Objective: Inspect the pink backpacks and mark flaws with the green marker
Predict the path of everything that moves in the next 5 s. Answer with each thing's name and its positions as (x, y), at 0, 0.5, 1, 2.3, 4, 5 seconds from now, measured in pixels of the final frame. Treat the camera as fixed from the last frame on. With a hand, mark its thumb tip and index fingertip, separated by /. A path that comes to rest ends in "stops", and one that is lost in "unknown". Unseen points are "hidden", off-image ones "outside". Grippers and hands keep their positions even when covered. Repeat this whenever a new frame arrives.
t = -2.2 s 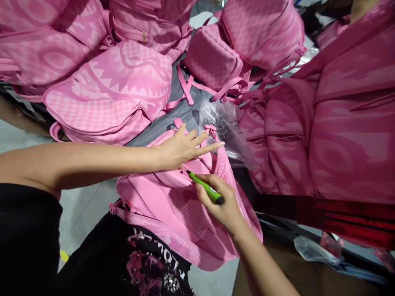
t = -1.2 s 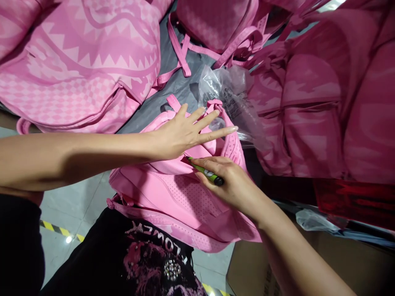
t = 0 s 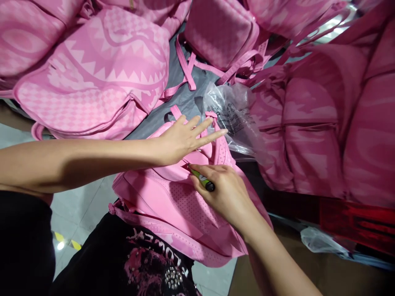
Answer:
green marker: (202, 179) (183, 177) (181, 175) (174, 171) hidden (181, 170)
pink backpack: (188, 197) (202, 217) (208, 215) (183, 197) (214, 189) (169, 241)
left hand: (189, 149)/(225, 130) (162, 159)/(197, 123) (156, 152)/(194, 128) (155, 144)/(191, 126) (152, 142)/(187, 128) (151, 154)/(171, 120)
right hand: (192, 175)/(186, 169) (174, 174)/(167, 163) (173, 174)/(166, 162) (165, 168)/(160, 158) (217, 120)/(219, 117) (186, 171)/(173, 168)

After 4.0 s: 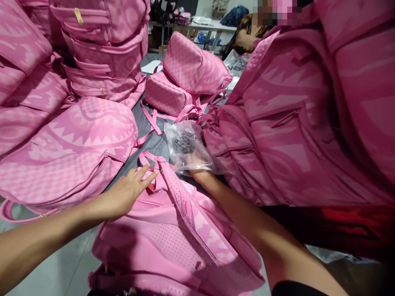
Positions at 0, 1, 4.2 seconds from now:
green marker: hidden (158, 215) (182, 188)
pink backpack: (173, 234) (156, 275) (177, 34)
pink backpack: (71, 152) (71, 152) (58, 153)
left hand: (128, 192)/(157, 173) (127, 205)/(139, 174) (117, 180)/(108, 148)
right hand: (182, 159)/(183, 156) (161, 215)/(151, 214) (177, 182)/(174, 172)

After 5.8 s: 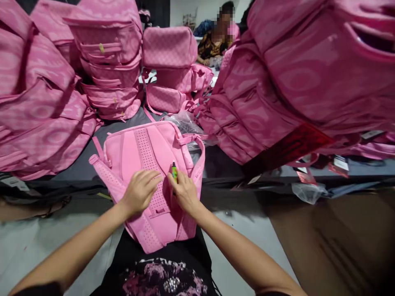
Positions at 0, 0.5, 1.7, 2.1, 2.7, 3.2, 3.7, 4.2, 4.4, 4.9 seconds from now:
green marker: (175, 174) (194, 180) (189, 164) (187, 161) (187, 163) (196, 173) (187, 186) (201, 197) (205, 196) (203, 193)
pink backpack: (150, 181) (155, 178) (146, 171) (145, 168) (148, 172) (162, 168) (187, 208) (193, 208) stops
left hand: (152, 188)/(159, 178) (177, 165)/(169, 154) (171, 162)/(170, 166) (170, 160)/(169, 168) (171, 162)/(167, 165) (179, 166)/(168, 166) (168, 173)/(172, 153) (180, 183)/(194, 159) (183, 177)/(194, 161) (182, 173)/(191, 159)
right hand: (176, 183)/(169, 175) (187, 179)/(192, 174) (179, 161)/(181, 164) (178, 158)/(180, 163) (179, 159)/(180, 163) (181, 173)/(181, 159) (180, 187)/(176, 180) (193, 199)/(188, 189) (198, 197)/(195, 186) (198, 192)/(192, 188)

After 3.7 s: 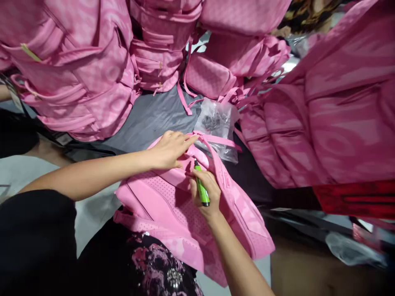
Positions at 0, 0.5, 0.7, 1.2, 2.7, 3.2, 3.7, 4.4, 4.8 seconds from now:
green marker: (201, 184) (213, 202) (218, 202) (217, 197) (217, 198) (209, 195) (208, 194) (195, 186) (196, 187)
pink backpack: (191, 206) (197, 207) (199, 205) (197, 205) (206, 207) (212, 216) (215, 211) (210, 203) (212, 205)
left hand: (183, 161)/(196, 140) (192, 176)/(220, 156) (198, 171)/(219, 158) (199, 167)/(216, 155) (206, 173)/(223, 162) (188, 174)/(217, 156) (185, 167)/(217, 156) stops
right hand: (191, 182)/(190, 173) (202, 199)/(200, 187) (209, 199)/(210, 187) (210, 193)/(205, 187) (209, 192)/(205, 186) (202, 192)/(198, 183) (202, 191)/(198, 182) (190, 185)/(187, 177) (190, 184)/(187, 176)

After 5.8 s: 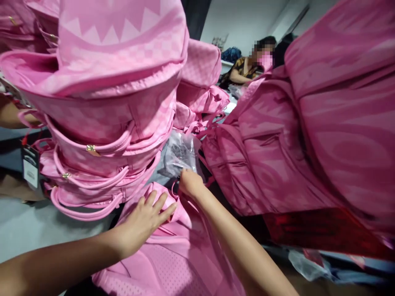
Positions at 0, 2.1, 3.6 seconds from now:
pink backpack: (170, 251) (168, 203) (168, 274)
left hand: (154, 211)/(174, 203) (170, 206)/(177, 197) (144, 208)/(165, 188)
right hand: (182, 178)/(179, 170) (176, 163)/(178, 160) (174, 233)/(166, 226)

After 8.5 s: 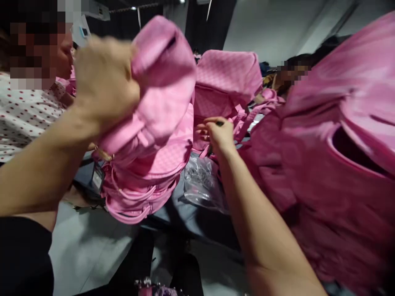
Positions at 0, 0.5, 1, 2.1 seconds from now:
green marker: (218, 124) hidden hidden outside
pink backpack: (151, 90) outside (185, 277) (210, 281)
left hand: (145, 97)/(144, 96) (106, 276)/(120, 251) unknown
right hand: (208, 117)/(206, 113) outside/(318, 222) outside/(198, 276) outside

